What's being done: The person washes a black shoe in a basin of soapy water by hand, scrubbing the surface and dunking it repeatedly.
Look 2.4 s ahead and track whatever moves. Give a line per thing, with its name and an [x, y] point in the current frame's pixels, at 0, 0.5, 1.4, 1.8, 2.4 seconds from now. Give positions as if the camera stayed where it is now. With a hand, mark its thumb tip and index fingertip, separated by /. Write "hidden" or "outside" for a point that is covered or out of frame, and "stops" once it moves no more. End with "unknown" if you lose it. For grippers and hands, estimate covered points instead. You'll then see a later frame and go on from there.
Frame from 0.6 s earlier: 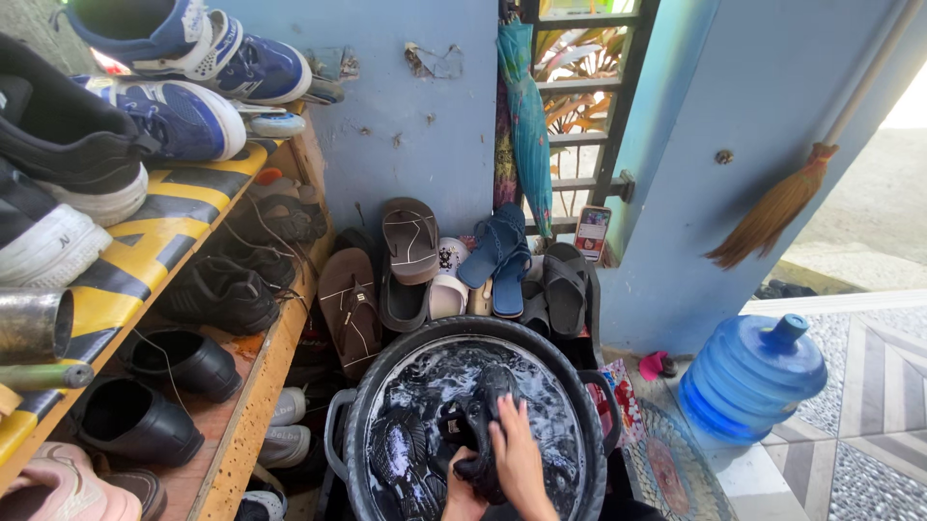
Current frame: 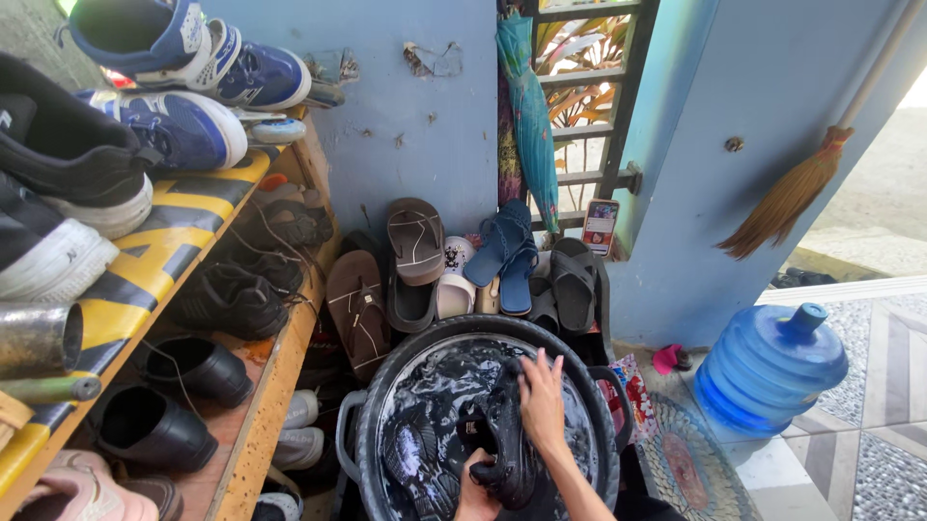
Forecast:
left hand: [492, 446]/[490, 458] [491, 440]/[497, 445] [491, 448]/[503, 445] [492, 440]/[492, 447] [487, 442]/[495, 445]
right hand: [518, 379]/[521, 357] [522, 366]/[527, 351] [535, 364]/[542, 349] [525, 398]/[541, 373] [509, 416]/[523, 385]

